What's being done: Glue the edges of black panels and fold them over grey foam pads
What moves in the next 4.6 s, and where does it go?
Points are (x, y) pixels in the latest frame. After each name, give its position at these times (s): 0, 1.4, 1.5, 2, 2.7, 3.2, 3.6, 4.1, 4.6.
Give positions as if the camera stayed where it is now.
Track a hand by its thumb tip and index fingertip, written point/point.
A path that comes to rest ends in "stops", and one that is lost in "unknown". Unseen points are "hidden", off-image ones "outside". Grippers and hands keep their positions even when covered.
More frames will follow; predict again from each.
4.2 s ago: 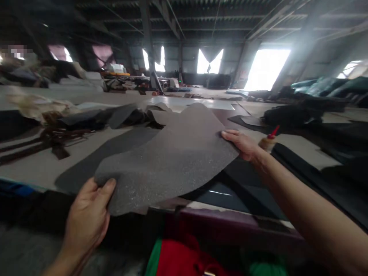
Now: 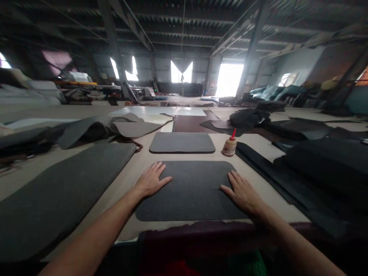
grey foam pad: (193, 188) (193, 188) (193, 188) (193, 188) (193, 188) (200, 196) (192, 175) (190, 107) (183, 142)
black rounded panel: hidden hidden hidden hidden hidden hidden (194, 185) (190, 113) hidden
left hand: (171, 178)/(165, 166) (174, 194)/(177, 180) (174, 194)/(177, 180) (173, 194)/(177, 181) (172, 195)/(175, 182) (144, 236)/(159, 217) (137, 193)/(152, 189) (147, 112)/(152, 109) (149, 150)/(157, 147)
right hand: (221, 187)/(228, 174) (203, 187)/(209, 171) (199, 189)/(204, 171) (207, 171)/(210, 161) (230, 213)/(227, 187) (259, 225)/(237, 209) (245, 160)/(236, 160) (220, 106)/(219, 102) (211, 151)/(204, 148)

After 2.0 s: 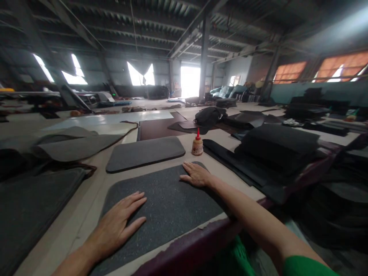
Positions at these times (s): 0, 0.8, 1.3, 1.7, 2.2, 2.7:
grey foam pad: (164, 203) (164, 203) (167, 218) (145, 198) (143, 113) (147, 151)
black rounded panel: hidden hidden hidden (161, 205) (148, 120) hidden
left hand: (142, 219)/(147, 200) (141, 221)/(143, 203) outside/(123, 261) (81, 245)/(108, 228) (87, 127)/(95, 121) (106, 171)/(117, 164)
right hand: (179, 177)/(182, 165) (206, 216)/(200, 189) (231, 218)/(212, 209) (207, 162)/(201, 162) (178, 108)/(177, 105) (182, 154)/(174, 152)

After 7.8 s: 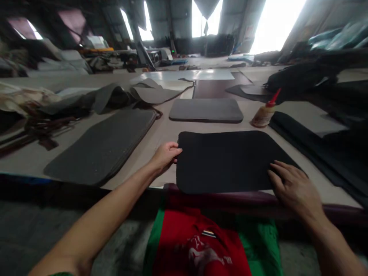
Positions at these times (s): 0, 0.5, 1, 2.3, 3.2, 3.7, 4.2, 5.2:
black rounded panel: (231, 160) (229, 156) (220, 152) (216, 153) stops
glue bottle with red nozzle: (264, 115) (264, 115) (264, 115) (264, 115) (247, 119) (235, 122) (201, 143) (184, 137)
left hand: (184, 150)/(182, 150) (183, 148)/(181, 145) (177, 138)/(177, 135) (216, 177)/(221, 168) unknown
right hand: (270, 173)/(268, 166) (263, 174)/(260, 167) unknown

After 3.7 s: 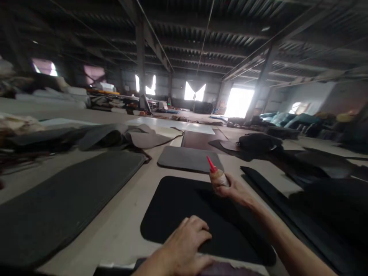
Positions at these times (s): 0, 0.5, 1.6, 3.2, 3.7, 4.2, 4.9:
glue bottle with red nozzle: (219, 178) (189, 201) (173, 192) (249, 180) (275, 197) (318, 250) (251, 242)
left hand: (213, 266)/(214, 239) (217, 264)/(214, 241) (217, 265)/(214, 240) (213, 260)/(216, 239) (212, 256)/(216, 238) (213, 255)/(215, 238) (167, 208)/(172, 205)
right hand: (219, 187)/(217, 179) (191, 211)/(194, 195) (173, 193)/(174, 184) (247, 182)/(250, 179) (272, 197)/(276, 195) (317, 250)/(314, 238) (251, 240)/(249, 224)

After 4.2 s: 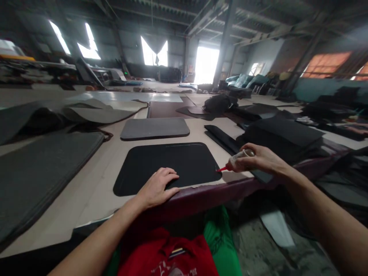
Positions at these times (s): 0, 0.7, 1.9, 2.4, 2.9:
glue bottle with red nozzle: (239, 160) (200, 169) (149, 144) (163, 140) (187, 137)
left hand: (179, 188)/(180, 179) (132, 170)/(139, 168) (110, 183)/(122, 169) stops
right hand: (239, 161)/(240, 156) (201, 168)/(201, 161) (147, 142)/(151, 138) (161, 139)/(166, 136) (190, 133)/(188, 135)

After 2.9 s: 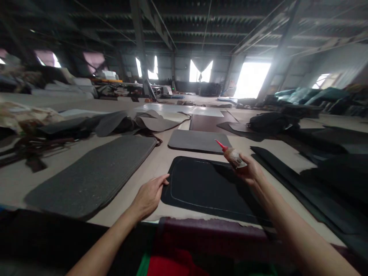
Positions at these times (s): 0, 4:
glue bottle with red nozzle: (234, 157) (245, 150)
right hand: (239, 154)/(236, 155) (274, 173)/(284, 171)

